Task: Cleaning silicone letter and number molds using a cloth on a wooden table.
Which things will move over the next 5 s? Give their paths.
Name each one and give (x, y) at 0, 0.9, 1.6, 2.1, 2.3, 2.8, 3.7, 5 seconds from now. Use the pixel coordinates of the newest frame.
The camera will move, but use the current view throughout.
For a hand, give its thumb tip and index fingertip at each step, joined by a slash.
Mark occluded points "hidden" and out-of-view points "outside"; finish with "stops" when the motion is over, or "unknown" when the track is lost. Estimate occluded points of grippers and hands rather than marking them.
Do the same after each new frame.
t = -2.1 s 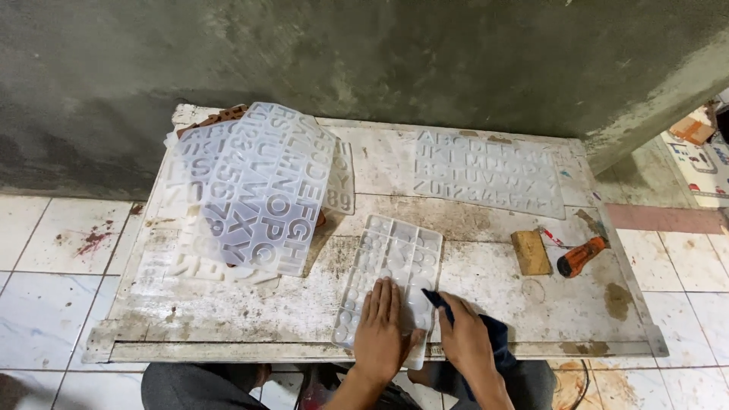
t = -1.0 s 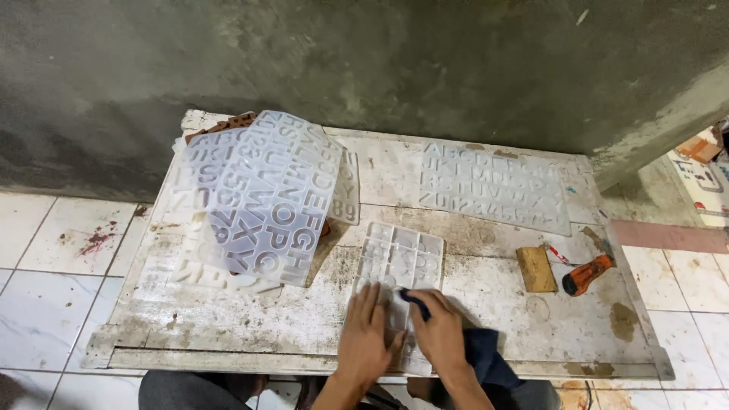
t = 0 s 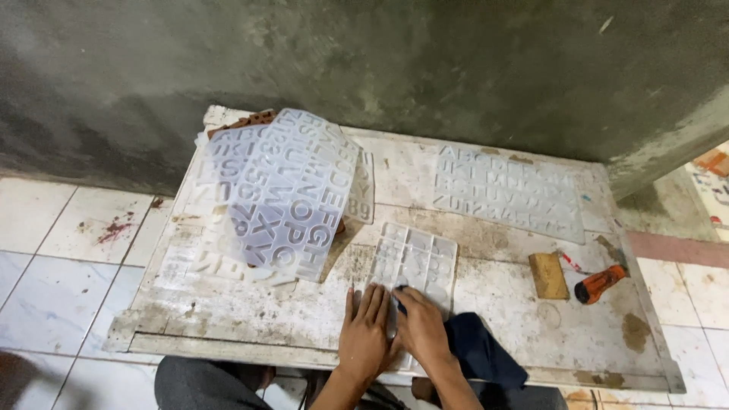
dark blue cloth: (473, 345) (467, 348) (461, 354) (458, 358) (464, 360) (470, 358) (475, 355) (489, 370)
left hand: (403, 332)/(388, 291) (403, 369)/(371, 316) (374, 358)/(370, 335) (363, 351)/(359, 342) (367, 351)/(359, 341) (368, 352)/(361, 345) (413, 347)/(404, 300) (426, 350)/(410, 290)
right hand: (400, 310)/(394, 290) (387, 335)/(373, 305) (378, 349)/(364, 316) (373, 363)/(358, 327) (386, 360)/(370, 326) (396, 331)/(407, 311) (407, 334)/(414, 307) (449, 359)/(443, 344)

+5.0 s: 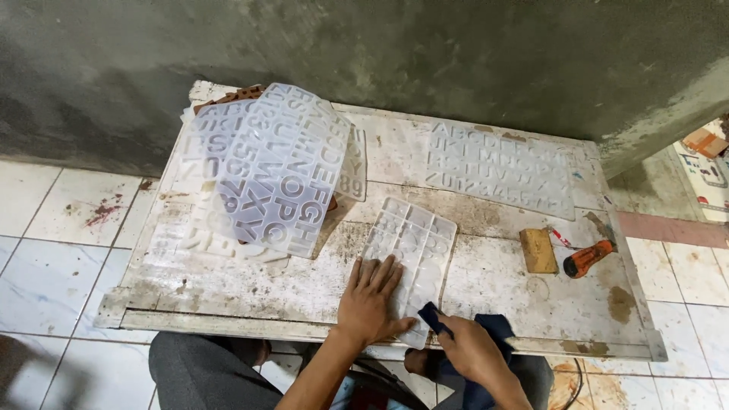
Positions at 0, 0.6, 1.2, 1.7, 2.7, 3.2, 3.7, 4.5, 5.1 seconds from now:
dark blue cloth: (478, 342) (471, 336) (472, 336) (468, 337) (471, 339) (457, 344) (450, 353) (458, 369) (440, 349)
left hand: (417, 323)/(401, 266) (389, 323)/(385, 265) (383, 319)/(383, 268) (379, 321)/(368, 275) (360, 327)/(349, 297) (355, 321)/(346, 315) (347, 322)/(345, 312) (359, 321)/(346, 316) (397, 330)/(391, 292)
right hand: (440, 332)/(434, 318) (395, 322)/(391, 295) (400, 320)/(397, 294) (393, 300)/(388, 283) (410, 333)/(392, 314) (379, 336)/(355, 312) (367, 347)/(349, 319) (448, 367)/(427, 355) (412, 343)/(419, 311)

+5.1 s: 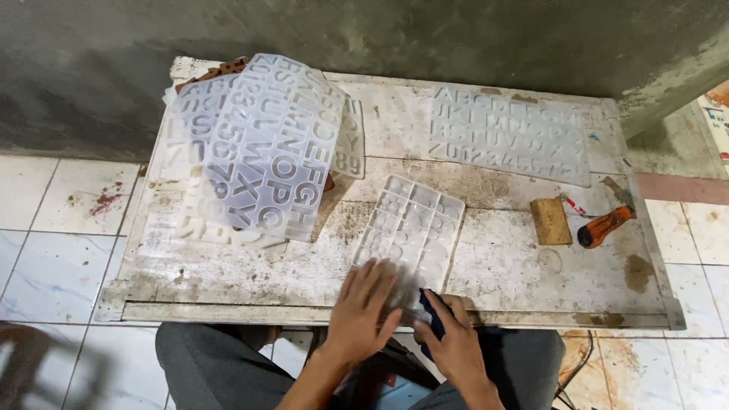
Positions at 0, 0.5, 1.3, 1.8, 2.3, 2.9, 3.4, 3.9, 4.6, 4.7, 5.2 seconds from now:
dark blue cloth: (447, 327) (445, 338) (439, 326) (450, 336) (429, 330) (424, 334) (423, 332) (423, 330) (416, 333) stops
left hand: (400, 312)/(393, 273) (413, 311)/(398, 268) (407, 317)/(388, 279) (405, 323)/(387, 286) (391, 349)/(388, 307) (383, 352)/(385, 308) (384, 351)/(385, 308) (372, 338)/(375, 316) (354, 305)/(348, 294) stops
right hand: (417, 322)/(425, 289) (433, 324)/(423, 307) (432, 300)/(424, 276) (451, 309)/(443, 304) (406, 316)/(402, 309) (414, 306)/(405, 287) (406, 292)/(402, 270) (412, 284)/(403, 268) (399, 305)/(391, 295) (402, 305)/(394, 294) (398, 310)/(386, 286)

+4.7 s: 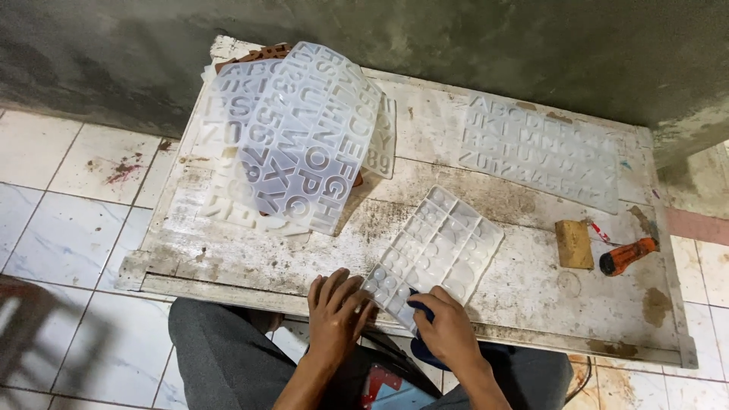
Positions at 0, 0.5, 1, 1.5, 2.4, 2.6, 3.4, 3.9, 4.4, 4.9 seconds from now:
translucent gridded silicone mold with round cavities: (434, 260) (433, 261) (433, 263) (434, 261) (439, 282) (441, 277) (441, 277) (441, 277) (441, 277) (444, 269)
dark blue cloth: (428, 339) (428, 342) (431, 329) (450, 341) (470, 370) (487, 385) (389, 392) (376, 404) (418, 397) (435, 380)
left hand: (372, 302)/(367, 291) (372, 301)/(366, 290) (372, 302)/(367, 292) (369, 302)/(365, 293) (413, 346)/(395, 324) unknown
right hand: (417, 310)/(410, 297) (412, 314)/(403, 288) (418, 314)/(419, 297) (379, 288)/(368, 271) (488, 366)/(472, 344) (502, 360)/(487, 349) (434, 396)/(433, 389) unknown

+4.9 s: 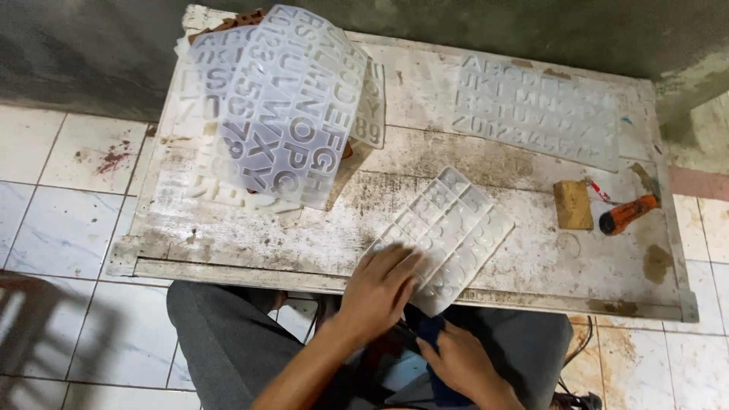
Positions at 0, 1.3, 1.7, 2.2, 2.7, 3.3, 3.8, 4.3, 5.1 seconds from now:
translucent gridded silicone mold with round cavities: (440, 238) (430, 201) (429, 203) (428, 204) (426, 204) (427, 203) (424, 203) (431, 203) (433, 201)
dark blue cloth: (435, 347) (440, 318) (431, 307) (456, 305) (445, 307) (460, 301) (451, 308) (432, 285) (408, 283)
left hand: (414, 283)/(423, 261) (420, 268)/(421, 229) (415, 273)/(409, 235) (417, 281)/(408, 242) (416, 274)/(407, 242) (415, 274)/(405, 241) (412, 280)/(404, 253) (402, 277)/(398, 251) (395, 272)/(390, 253)
right hand: (419, 341)/(429, 341) (423, 305)/(444, 319) (418, 289)/(429, 305) (444, 284)/(454, 299) (431, 289)/(449, 301) (446, 283)/(466, 296) (439, 287)/(465, 301) (414, 262)/(428, 275) (395, 262)/(411, 277)

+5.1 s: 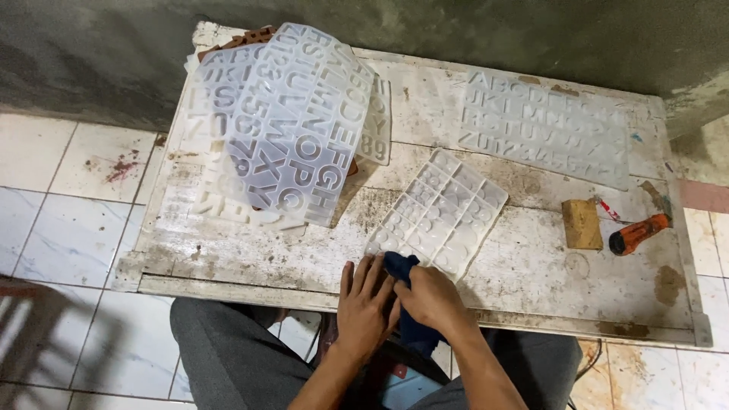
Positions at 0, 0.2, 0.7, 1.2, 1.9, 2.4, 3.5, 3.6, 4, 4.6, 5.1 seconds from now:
translucent gridded silicone mold with round cavities: (439, 221) (436, 224) (438, 225) (437, 229) (438, 229) (441, 228) (439, 244) (439, 238) (431, 234) (431, 234) (422, 230)
dark blue cloth: (412, 305) (432, 311) (424, 309) (433, 319) (438, 333) (394, 303) (412, 318) (404, 310) (406, 316) (411, 314) (425, 316)
left hand: (399, 295)/(394, 275) (400, 295)/(396, 269) (401, 295)/(396, 270) (374, 288)/(375, 265) (380, 286)/(379, 260) (375, 283)/(370, 260) (382, 285)/(374, 265) (382, 285)/(377, 265) (377, 284)/(372, 271) (376, 279)/(369, 277) (374, 279)/(366, 279)
right hand: (399, 283)/(415, 299) (417, 290)/(436, 303) (409, 285)/(427, 300) (419, 293)/(439, 309) (419, 311)/(439, 321) (377, 274)/(395, 292) (396, 288)/(415, 301) (389, 284)/(409, 297) (391, 295)/(403, 312) (405, 287)/(412, 307) (402, 289)/(417, 312)

